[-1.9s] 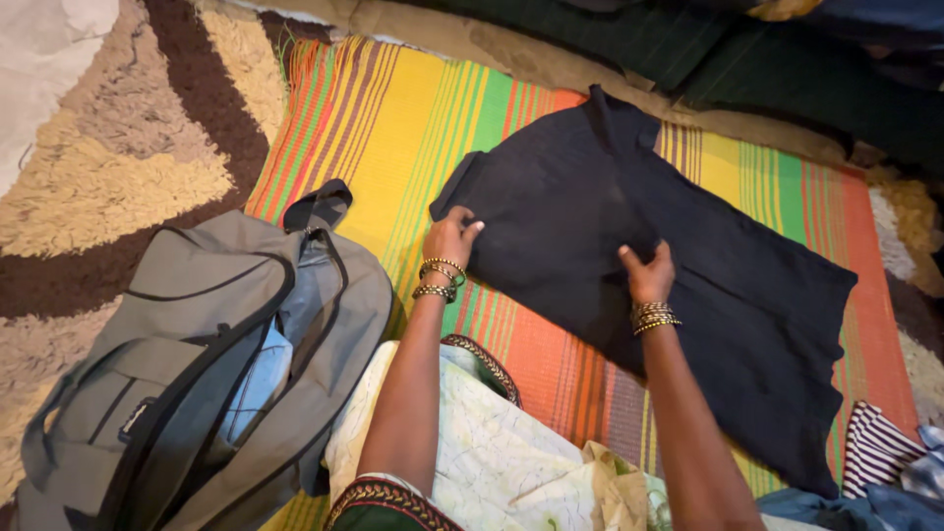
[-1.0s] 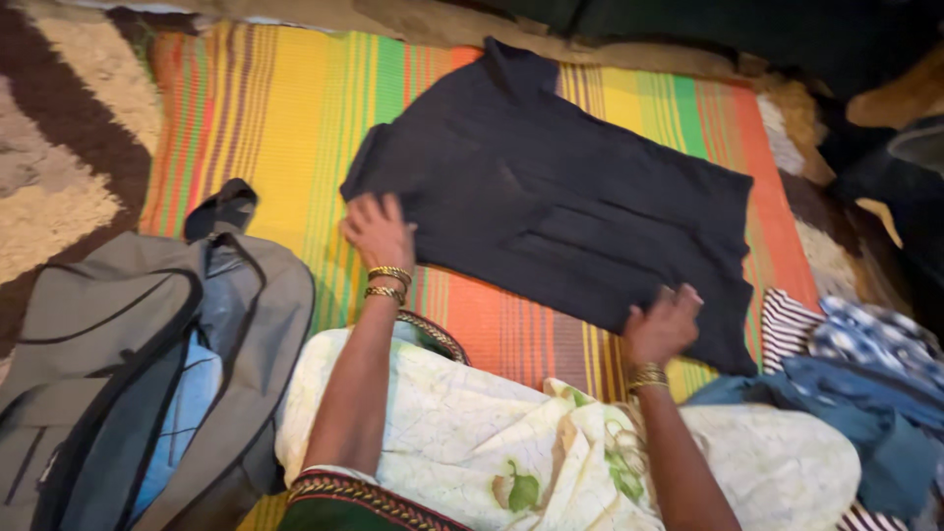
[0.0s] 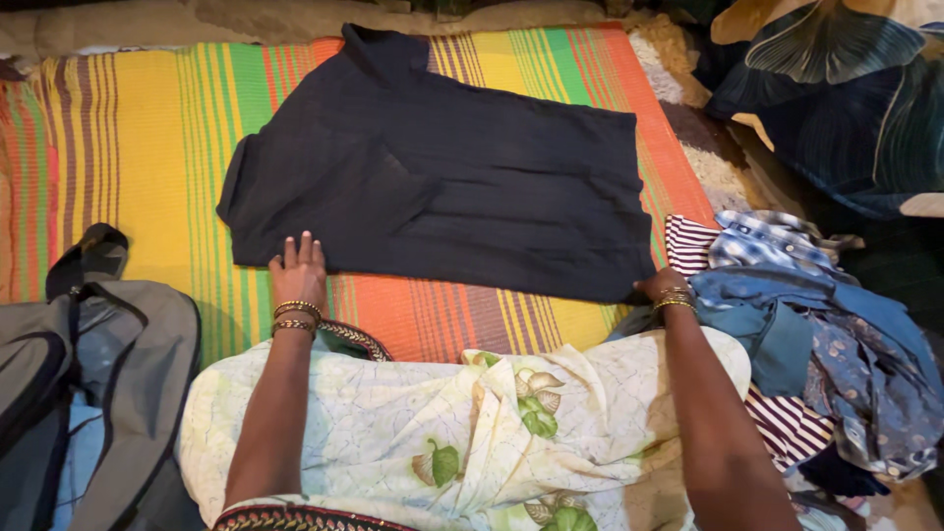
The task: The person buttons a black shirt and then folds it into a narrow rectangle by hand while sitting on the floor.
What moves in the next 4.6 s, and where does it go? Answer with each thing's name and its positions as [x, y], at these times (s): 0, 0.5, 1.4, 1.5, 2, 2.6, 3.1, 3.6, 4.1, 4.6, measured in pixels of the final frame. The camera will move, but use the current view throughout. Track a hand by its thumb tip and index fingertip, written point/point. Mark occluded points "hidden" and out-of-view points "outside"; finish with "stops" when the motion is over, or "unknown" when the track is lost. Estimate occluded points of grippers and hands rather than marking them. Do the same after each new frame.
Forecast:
black shirt: [443, 180] [426, 196] [425, 195] [425, 192] [428, 197] [435, 207] [429, 205] [426, 203] stops
left hand: [313, 263]/[314, 240] [307, 282]/[296, 262] [473, 257]/[476, 251] [474, 257]/[476, 248] [442, 247]/[444, 241] [389, 285]/[381, 247] [285, 292]/[263, 259] [233, 277]/[229, 263] [224, 274]/[227, 273] [208, 272]/[207, 265]
right hand: [634, 281]/[662, 278] [643, 264]/[650, 253] [618, 260]/[626, 251] [624, 257]/[634, 249] [636, 262]/[647, 255] [568, 294]/[583, 257] [565, 296]/[594, 249] [574, 297]/[605, 253] [620, 289]/[647, 275] [647, 287]/[660, 282]

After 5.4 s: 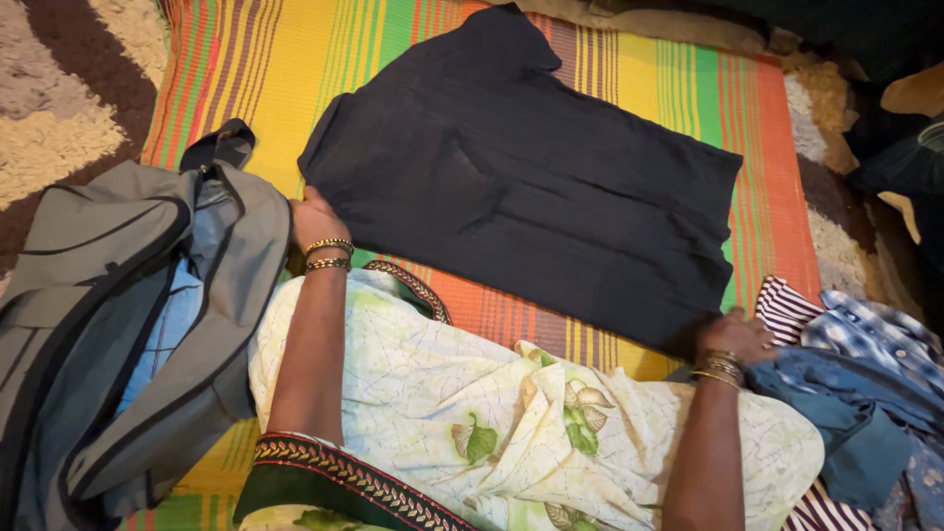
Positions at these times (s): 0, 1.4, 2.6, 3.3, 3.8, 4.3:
black shirt: [519, 184] [519, 189] [522, 191] [519, 197] [509, 201] [506, 206]
left hand: [319, 199]/[311, 198] [428, 252]/[432, 213] [391, 247]/[381, 205] [515, 296]/[534, 263] [538, 339]/[565, 301] [535, 327]/[552, 305]
right hand: [711, 321]/[734, 309] [586, 288]/[614, 261] [590, 291]/[618, 265] [596, 269]/[619, 246] [614, 205]/[639, 182] [648, 156]/[674, 139]

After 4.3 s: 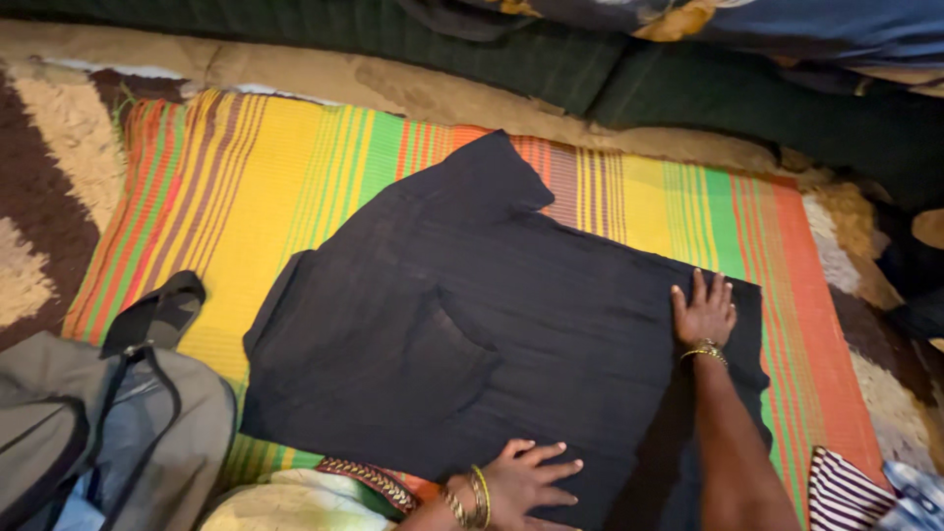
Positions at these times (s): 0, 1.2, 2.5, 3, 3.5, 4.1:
black shirt: [509, 347] [487, 391] [501, 392] stops
left hand: [551, 530]/[571, 493] [417, 333]/[421, 328] [367, 323]/[367, 330] [339, 334]/[323, 332] [372, 242]/[340, 237] [359, 244]/[347, 249]
right hand: [672, 285]/[701, 265] [433, 333]/[417, 332] [751, 332]/[752, 328] [717, 379]/[722, 368] [659, 376]/[679, 349] [664, 375]/[683, 347]

